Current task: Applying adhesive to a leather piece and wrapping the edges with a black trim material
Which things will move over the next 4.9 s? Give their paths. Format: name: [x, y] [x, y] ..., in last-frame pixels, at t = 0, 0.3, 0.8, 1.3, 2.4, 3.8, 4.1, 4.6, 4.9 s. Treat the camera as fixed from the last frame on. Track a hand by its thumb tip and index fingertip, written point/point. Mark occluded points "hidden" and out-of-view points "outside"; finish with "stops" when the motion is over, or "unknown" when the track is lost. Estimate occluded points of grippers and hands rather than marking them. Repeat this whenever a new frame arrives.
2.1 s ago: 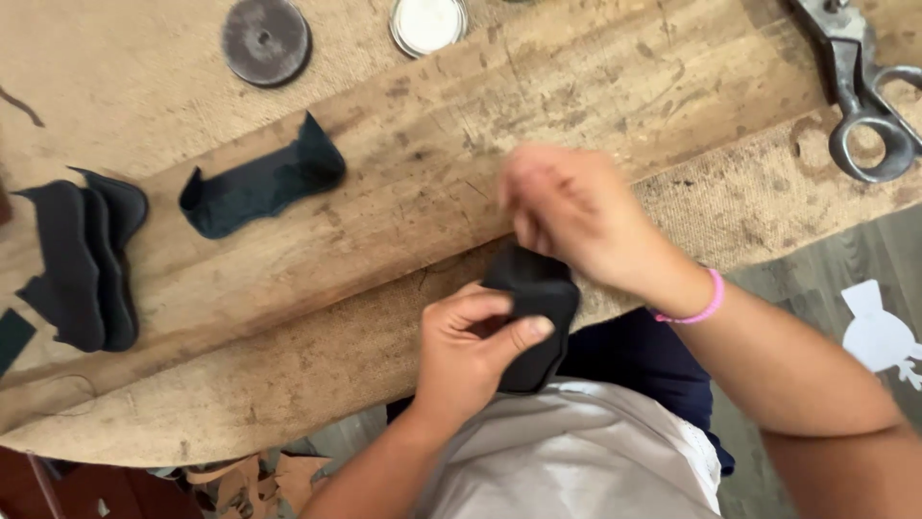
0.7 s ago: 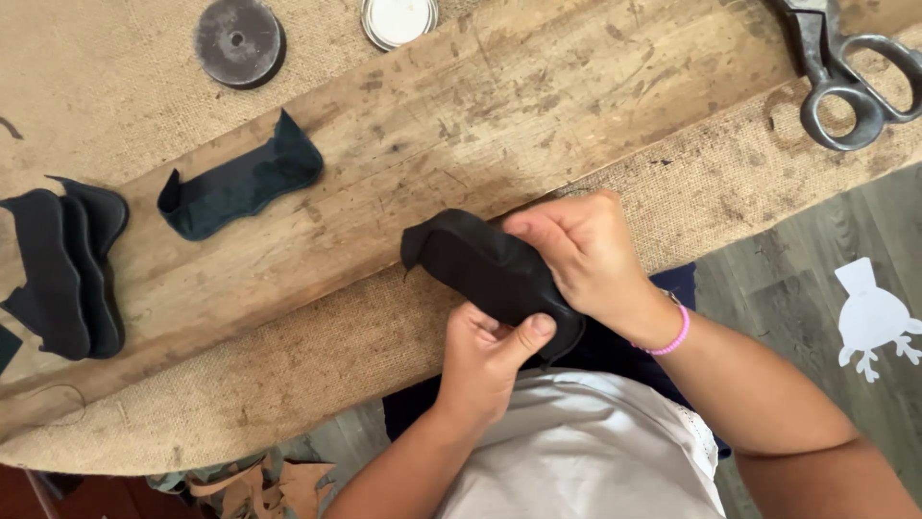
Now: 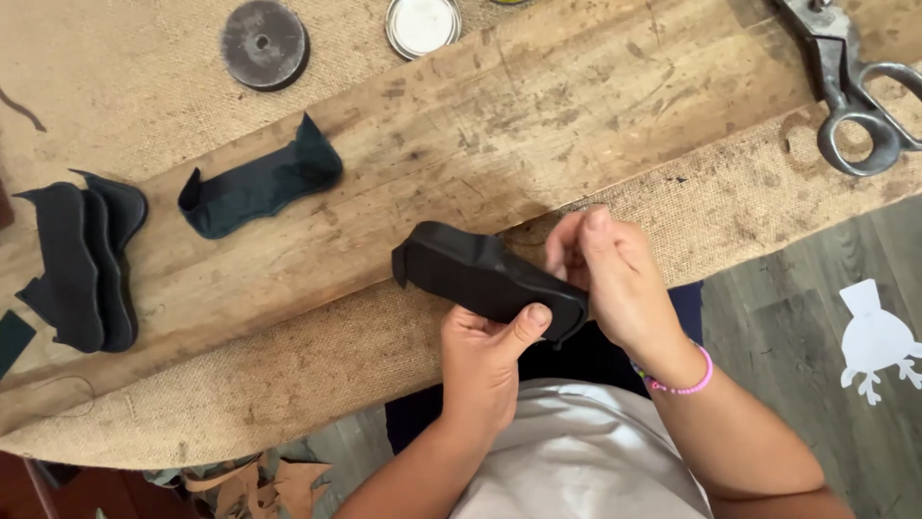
tan leather piece wrapped in black trim: [490, 278] [484, 281] [487, 278] [481, 288] [473, 281] [465, 122] [459, 89] [432, 52] [418, 65]
left hand: [546, 309]/[526, 288] [550, 313]/[530, 291] [564, 322]/[545, 289] [547, 335]/[540, 305] [533, 309]/[524, 284] [512, 220]/[500, 110] [439, 96]/[439, 42] [323, 219]/[311, 204] [408, 214]/[355, 226]
right hand: [592, 212]/[550, 272] [564, 223]/[591, 283] [561, 230]/[555, 282] [542, 235]/[563, 296] [575, 221]/[562, 278] [642, 113]/[610, 127] [735, 116]/[761, 119] [567, 198]/[582, 156] [471, 140]/[462, 95]

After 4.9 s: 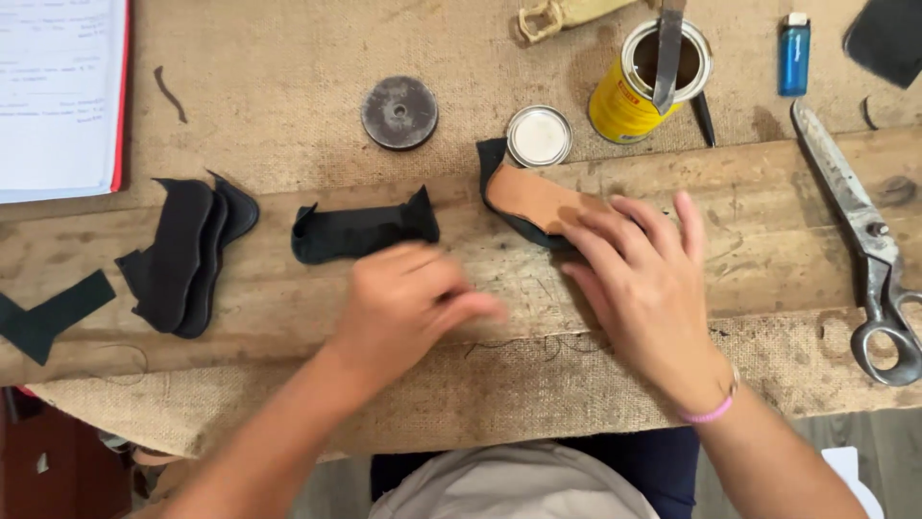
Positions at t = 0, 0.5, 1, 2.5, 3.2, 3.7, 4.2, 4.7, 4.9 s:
tan leather piece wrapped in black trim: [555, 206] [567, 239] [576, 230] [573, 222] [575, 217] [572, 231] [573, 222] [565, 202] [565, 201]
left hand: [507, 319]/[453, 310] [541, 256]/[535, 258] [534, 247]/[539, 252] [546, 328]/[553, 288] [559, 313]/[574, 283] [561, 319]/[575, 293] [560, 312]/[576, 276] [554, 296]/[569, 270] [556, 297]/[570, 270]
right hand: [563, 260]/[570, 225] [584, 259]/[582, 248] [577, 250]/[584, 245] [566, 289]/[559, 250] [575, 280]/[575, 248] [605, 297]/[592, 255] [579, 304]/[575, 259] [570, 298]/[572, 254] [566, 290]/[575, 247]

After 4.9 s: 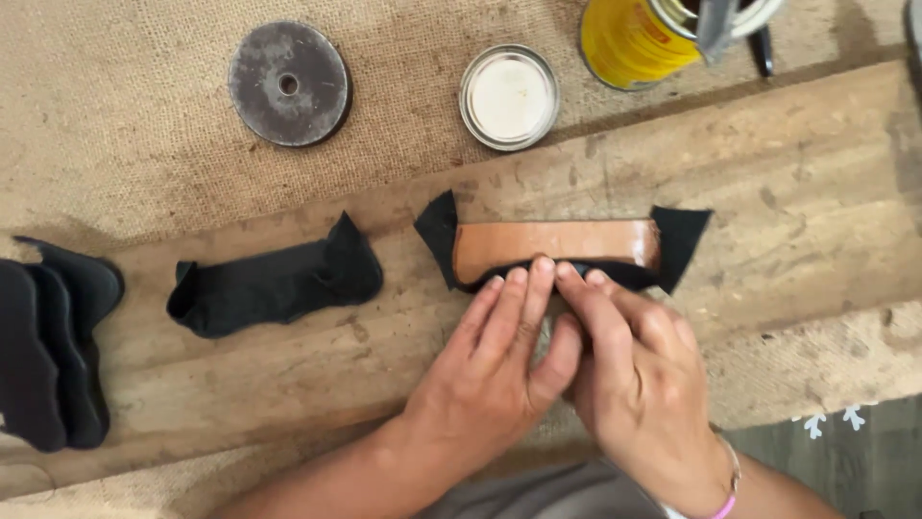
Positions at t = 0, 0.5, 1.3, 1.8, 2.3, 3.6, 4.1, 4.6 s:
tan leather piece wrapped in black trim: [556, 247] [568, 268] [541, 248] [544, 251] [543, 251] [567, 279] stops
left hand: [552, 364]/[569, 313] [573, 380]/[565, 305] [625, 358]/[632, 270] [615, 350]/[628, 258] [619, 359]/[630, 267] [421, 281]/[432, 252] [433, 340]/[484, 304] [463, 316]/[481, 294]
right hand: [564, 331]/[573, 275] [777, 425]/[790, 394] [651, 243]/[658, 245] [695, 268]/[676, 229] [680, 285]/[638, 240] [689, 294]/[643, 247] stops

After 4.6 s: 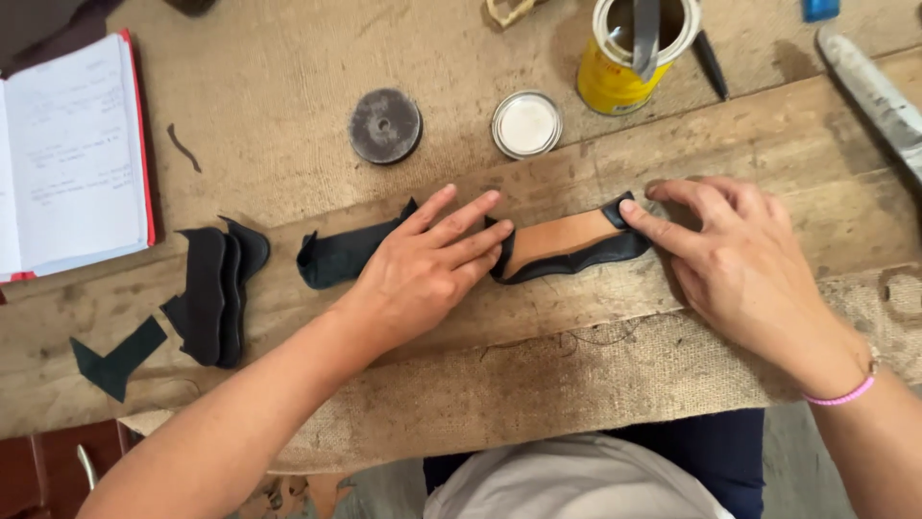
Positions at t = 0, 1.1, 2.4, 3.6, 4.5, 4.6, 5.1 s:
tan leather piece wrapped in black trim: [565, 242] [597, 242] [594, 227] [595, 228] [587, 231] [586, 229] [576, 228]
left hand: [486, 260]/[501, 249] [571, 298]/[593, 252] [622, 261]/[621, 252] [628, 255]/[634, 231] [637, 252]/[635, 241] [635, 250]/[632, 243] [643, 224]/[641, 224]
right hand: [662, 251]/[625, 210] [704, 266]/[697, 244] [669, 253]/[677, 248] [670, 240]/[679, 230] [661, 253]/[659, 239] [650, 263]/[663, 239] [646, 241]/[657, 238]

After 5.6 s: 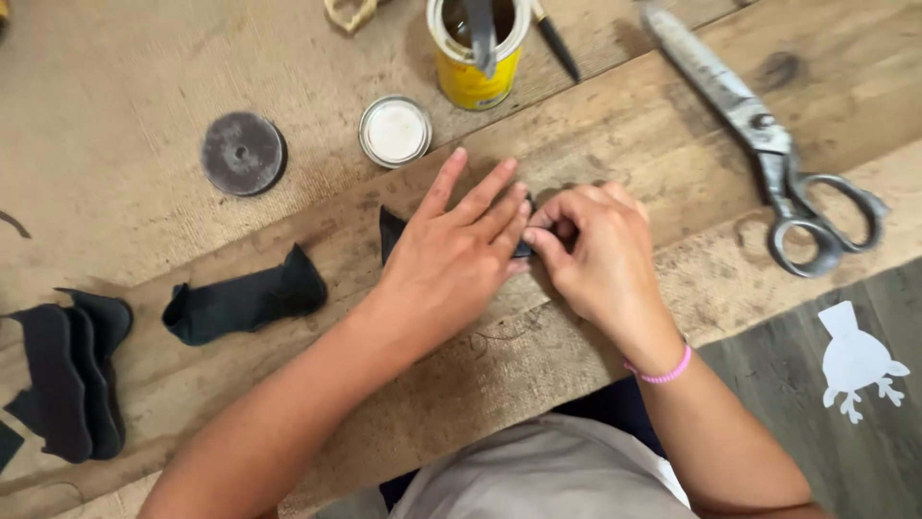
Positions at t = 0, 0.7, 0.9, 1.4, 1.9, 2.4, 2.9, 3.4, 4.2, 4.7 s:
tan leather piece wrapped in black trim: [458, 232] [458, 242] [456, 237] [436, 265] [413, 244] [390, 260] [405, 259] [422, 233] [421, 233] [440, 218]
left hand: [530, 264]/[528, 202] [548, 337]/[542, 287] [544, 337]/[543, 295] [391, 373]/[376, 346] [419, 329]/[381, 286] [352, 235]/[385, 218] [379, 267]/[378, 258] [413, 257]/[400, 260] [386, 276]/[382, 275] [403, 284]/[387, 274]
right hand: [525, 233]/[542, 233] [522, 238]/[529, 220] [515, 232]/[526, 202] [441, 263]/[444, 256] [393, 267]/[370, 230] [395, 302]/[384, 305] [394, 291]/[378, 305] [407, 292]/[408, 282] [411, 282]/[423, 268] [418, 281]/[422, 267]

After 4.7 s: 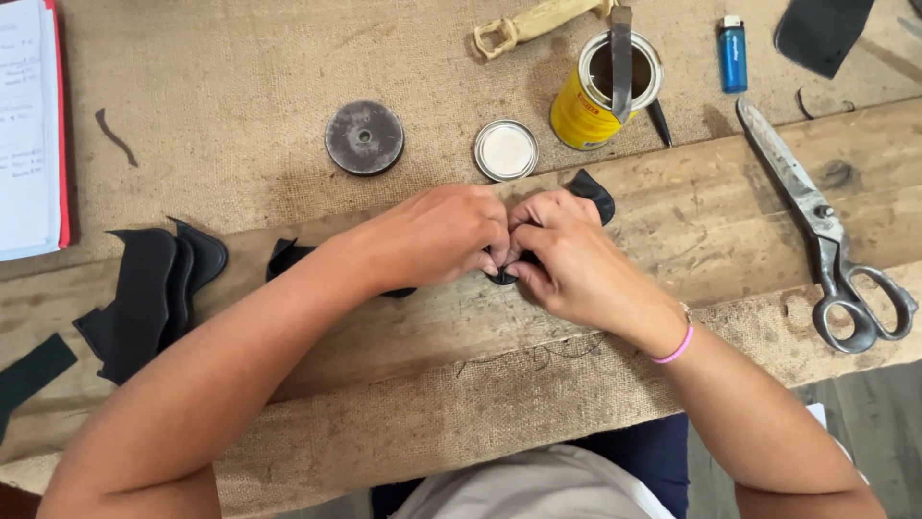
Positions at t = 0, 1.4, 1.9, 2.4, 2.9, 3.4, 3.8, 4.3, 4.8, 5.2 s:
tan leather piece wrapped in black trim: [547, 223] [561, 225] [567, 222] [564, 230] [545, 269] [583, 457] [551, 420] [539, 413] [592, 469] [590, 479]
left hand: [497, 277]/[484, 265] [493, 258]/[512, 243] [510, 257]/[524, 234] [535, 228]/[549, 188] outside/[436, 458] [562, 499]/[555, 460] [533, 432]/[522, 430] [532, 421]/[515, 427] [589, 473]/[567, 467] [596, 500]/[593, 487]
right hand: [512, 276]/[520, 264] [516, 317]/[510, 274] [504, 305]/[502, 272] [511, 304]/[508, 282] [495, 395]/[502, 323] [622, 420]/[641, 376] [640, 431]/[622, 409] [600, 469]/[603, 453] [618, 457]/[593, 438] [632, 478]/[618, 464]

